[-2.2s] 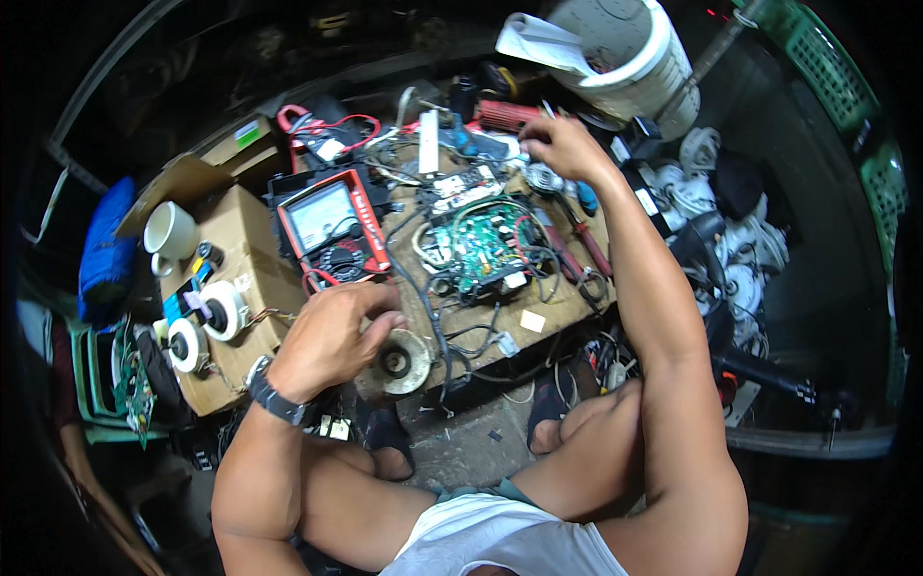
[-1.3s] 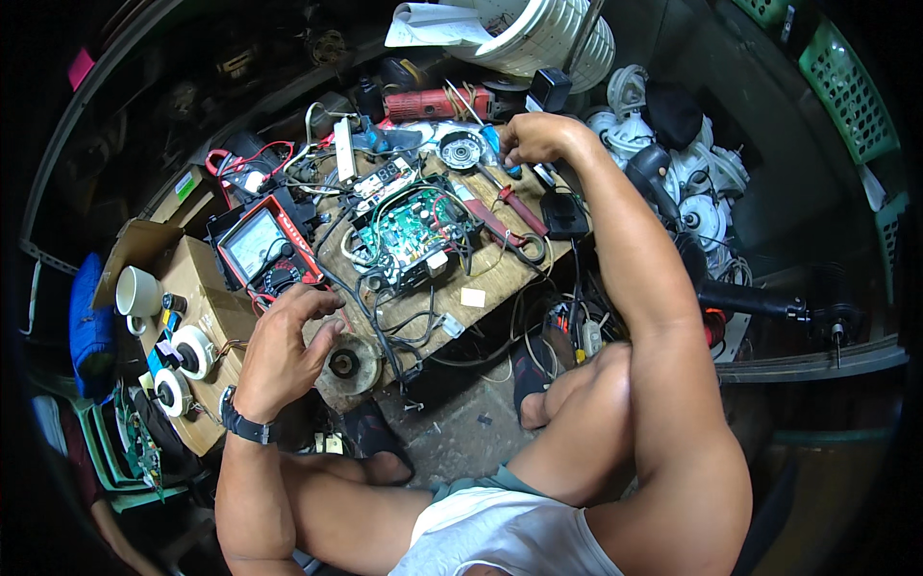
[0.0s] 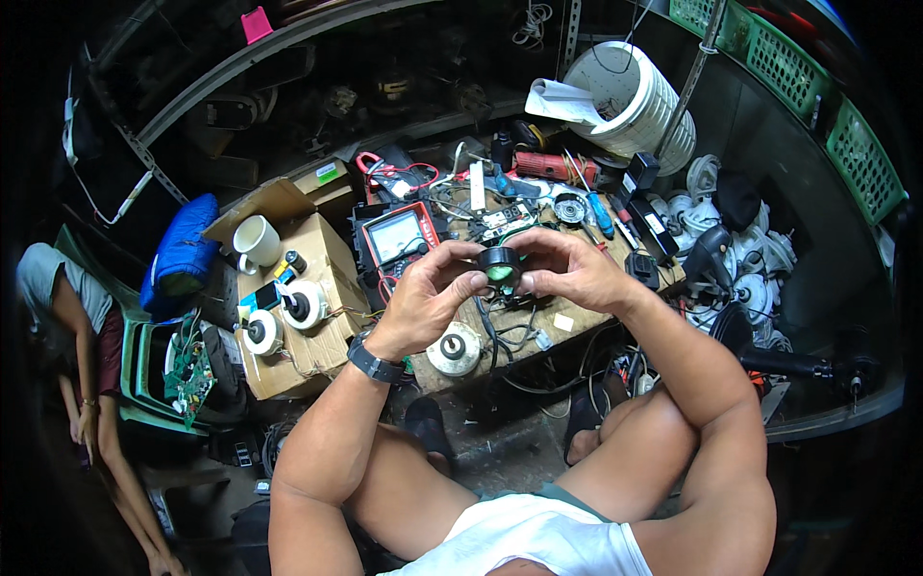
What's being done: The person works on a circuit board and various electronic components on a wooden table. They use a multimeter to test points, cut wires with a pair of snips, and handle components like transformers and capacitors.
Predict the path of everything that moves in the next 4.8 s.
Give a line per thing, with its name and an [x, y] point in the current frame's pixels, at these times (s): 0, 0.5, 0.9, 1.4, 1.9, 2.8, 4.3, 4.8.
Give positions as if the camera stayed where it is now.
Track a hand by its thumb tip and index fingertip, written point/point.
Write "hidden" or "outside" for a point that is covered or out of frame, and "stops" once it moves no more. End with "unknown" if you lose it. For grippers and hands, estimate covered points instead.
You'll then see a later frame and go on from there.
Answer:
black electrical tape roll: [499, 265] [479, 257] [483, 262] [490, 283] [502, 282] [509, 279] [431, 301] [437, 290]
left hand: [482, 278]/[483, 253] [488, 283]/[470, 264] [491, 290]/[479, 261] [495, 298]/[491, 266] [489, 286]/[481, 278] [444, 259]/[439, 260] [431, 273]/[418, 271] [416, 260]/[409, 261]
right hand: [522, 281]/[505, 254] [503, 266]/[502, 244] [511, 270]/[514, 257] [505, 304]/[512, 283] [513, 308]/[506, 260] [493, 299]/[506, 269] [639, 266]/[640, 255] [673, 250]/[670, 239]

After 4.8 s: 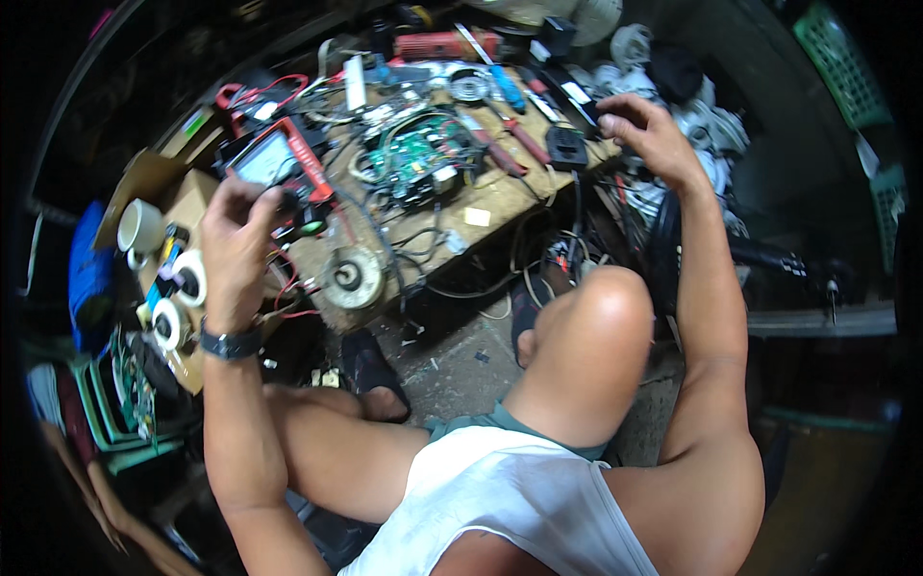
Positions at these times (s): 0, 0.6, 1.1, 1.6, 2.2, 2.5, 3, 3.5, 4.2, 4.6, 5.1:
black electrical tape roll: [307, 220] [277, 233] [277, 232] [314, 218] [371, 165] [372, 162] [363, 157] [353, 152] [334, 172] hidden hidden
blue-handled scissors: hidden hidden hidden hidden hidden hidden [686, 393] [390, 255] [353, 180] [341, 161] [312, 146]
left hand: [273, 192]/[267, 196] [212, 213]/[216, 211] [211, 201]/[216, 200] [264, 188]/[261, 194] [326, 124]/[319, 128] [331, 115]/[325, 119] [318, 114]/[318, 119] [313, 110]/[309, 114] [299, 116]/[297, 118] [286, 111]/[284, 114] [266, 111]/[264, 115]
right hand: [603, 123]/[598, 110] [619, 360]/[626, 350] [613, 360]/[620, 359] [567, 402]/[574, 393] [566, 402]/[573, 394] [567, 413]/[574, 405] [682, 410]/[684, 393] [400, 270]/[375, 273] [372, 181]/[335, 197] [346, 164]/[332, 175] [306, 145]/[310, 162]

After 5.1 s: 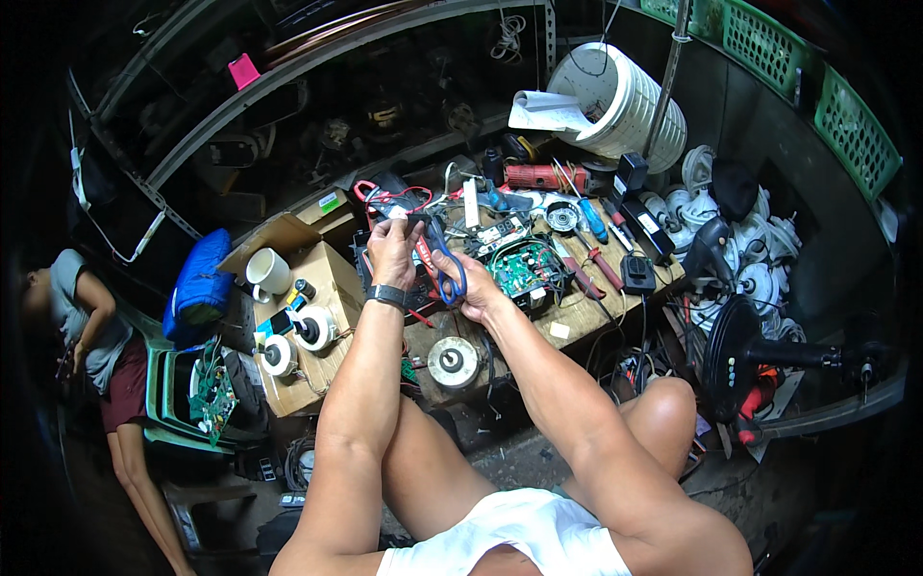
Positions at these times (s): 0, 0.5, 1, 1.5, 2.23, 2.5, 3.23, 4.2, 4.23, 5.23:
blue-handled scissors: [438, 252] [445, 248] [450, 247] [447, 236] [625, 260] [584, 239] [566, 222] [566, 234] stops
strip of black tape: hidden hidden hidden hidden [447, 272] [431, 293] [420, 320] [439, 327] stops
left hand: [402, 214]/[400, 216] [395, 216]/[394, 216] [401, 217]/[398, 216] [396, 213]/[392, 215] [426, 271]/[415, 268] [399, 291]/[392, 288] [396, 310]/[392, 310] [409, 317]/[407, 316] [409, 317]/[407, 316] [426, 333]/[427, 327]
right hand: [434, 251]/[435, 264] [447, 241]/[431, 258] [447, 245]/[435, 257] [425, 233]/[425, 245] [623, 277]/[628, 253] [594, 252]/[590, 231] [577, 231]/[575, 210] [577, 243]/[580, 225] [579, 241]/[581, 224] [462, 337]/[456, 324]

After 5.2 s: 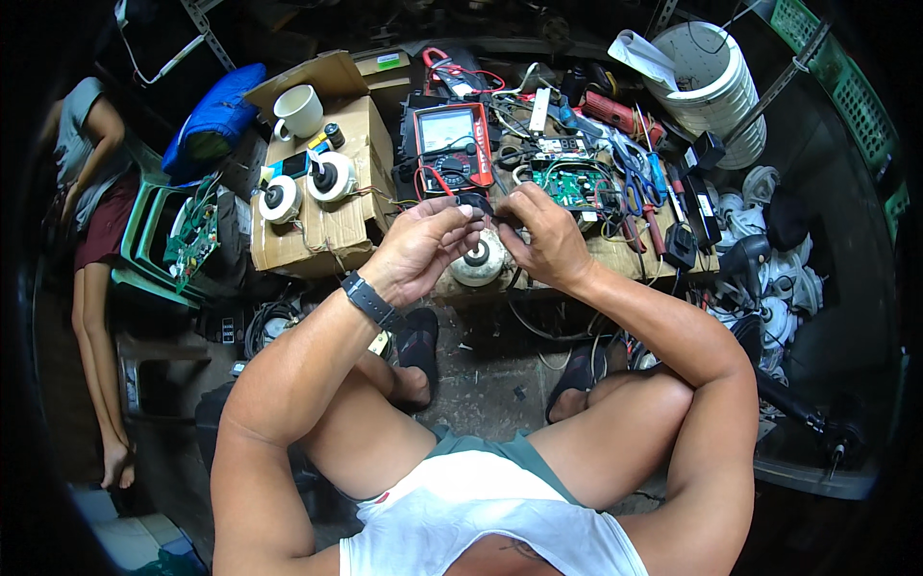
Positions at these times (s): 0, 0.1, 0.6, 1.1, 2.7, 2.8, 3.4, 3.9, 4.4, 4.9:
strip of black tape: [483, 207] [478, 209] [476, 231] [479, 234] [476, 248] [476, 248] [477, 251] [470, 244] stops
small cream piece of masking tape: [593, 265] [593, 265] [593, 265] [593, 265] [593, 265] [593, 265] [592, 264] [591, 264] [592, 273] [505, 258]
left hand: [465, 210]/[467, 206] [461, 214]/[462, 205] [470, 245]/[465, 216] [467, 244]/[458, 235] [473, 256]/[465, 246] [473, 256]/[465, 245] [486, 263]/[465, 245] [454, 231]/[457, 220] [458, 233]/[466, 229] [467, 242]/[475, 230]
right hand: [501, 230]/[503, 212] [502, 230]/[503, 214] [490, 232]/[493, 223] [489, 242]/[490, 231] [485, 257]/[487, 243] [486, 258]/[487, 243] [577, 266]/[581, 250] [598, 275]/[605, 256] [595, 274]/[606, 267] [512, 269]/[517, 256]

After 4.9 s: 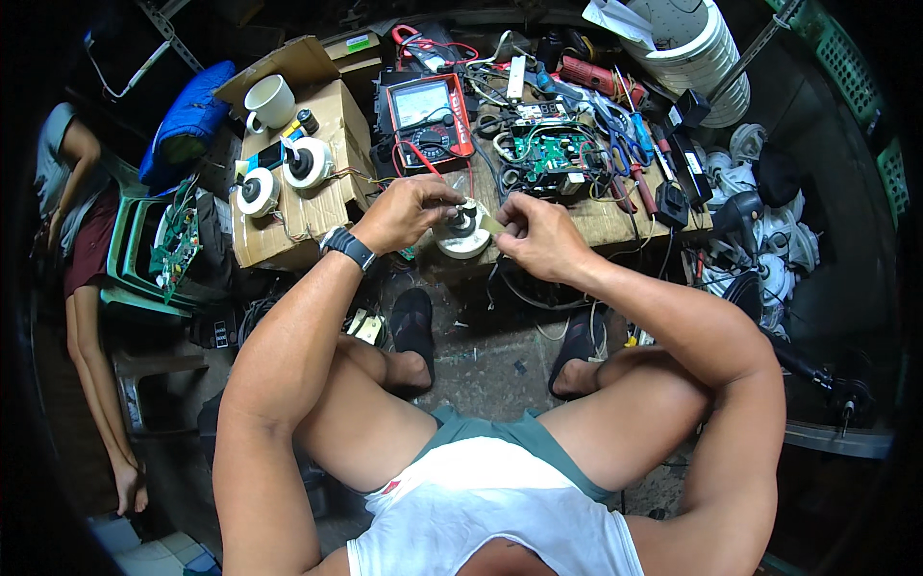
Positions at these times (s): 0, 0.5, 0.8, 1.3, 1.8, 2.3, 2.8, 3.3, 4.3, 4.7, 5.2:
small cream piece of masking tape: [492, 226] [474, 220] [473, 219] [470, 215] [469, 213] [467, 213] [468, 211] [468, 210] [473, 216] [473, 218] [481, 221]
left hand: [451, 214]/[459, 201] [454, 216]/[462, 201] [453, 215]/[461, 201] [453, 217]/[461, 202] [455, 216]/[462, 201] [456, 218]/[463, 202] [458, 217]/[465, 201] [458, 218]/[464, 202] [464, 220]/[464, 208] [461, 220]/[464, 207] [471, 226]/[476, 212]
right hand: [500, 237]/[505, 224] [481, 235]/[487, 221] [484, 231]/[489, 219] [480, 229]/[485, 214] [475, 237]/[482, 222] [476, 237]/[482, 221] [476, 233]/[479, 220] [476, 232]/[480, 219] [479, 231]/[486, 219] [481, 232]/[486, 219] [484, 232]/[493, 213]

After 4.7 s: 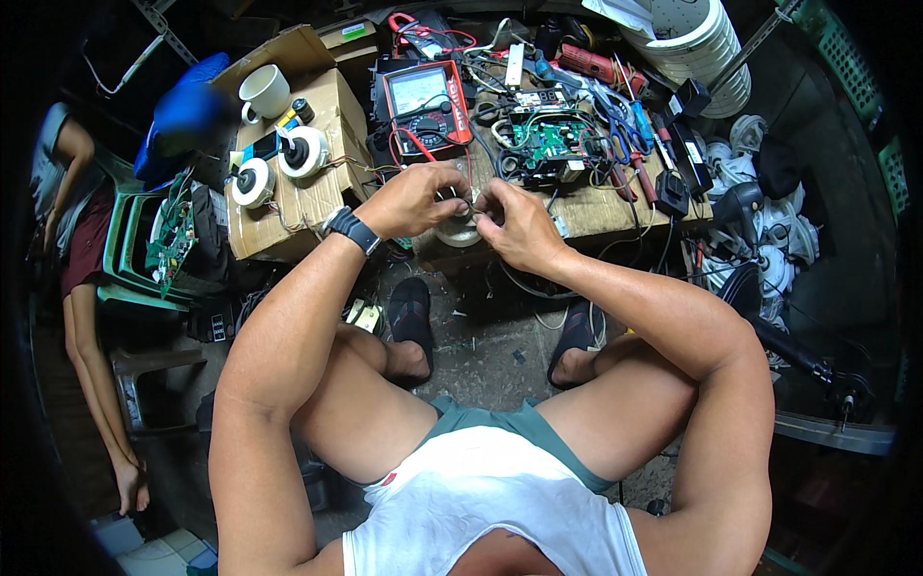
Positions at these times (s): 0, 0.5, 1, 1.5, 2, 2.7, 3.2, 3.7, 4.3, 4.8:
left hand: [459, 207]/[462, 195] [469, 213]/[475, 200] [476, 217]/[482, 203] [470, 219]/[478, 206] [474, 213]/[478, 189] [458, 207]/[452, 171] [519, 153]/[511, 142] [497, 196]/[511, 184] [550, 156]/[532, 155] [550, 174]/[534, 161]
right hand: [480, 219]/[485, 207] [483, 220]/[492, 201] [500, 215]/[507, 197] [503, 216]/[510, 196] [509, 216]/[514, 197] [537, 284]/[538, 272] [554, 230]/[561, 212] [536, 216]/[543, 204] [510, 311]/[501, 265] [493, 308]/[495, 261]

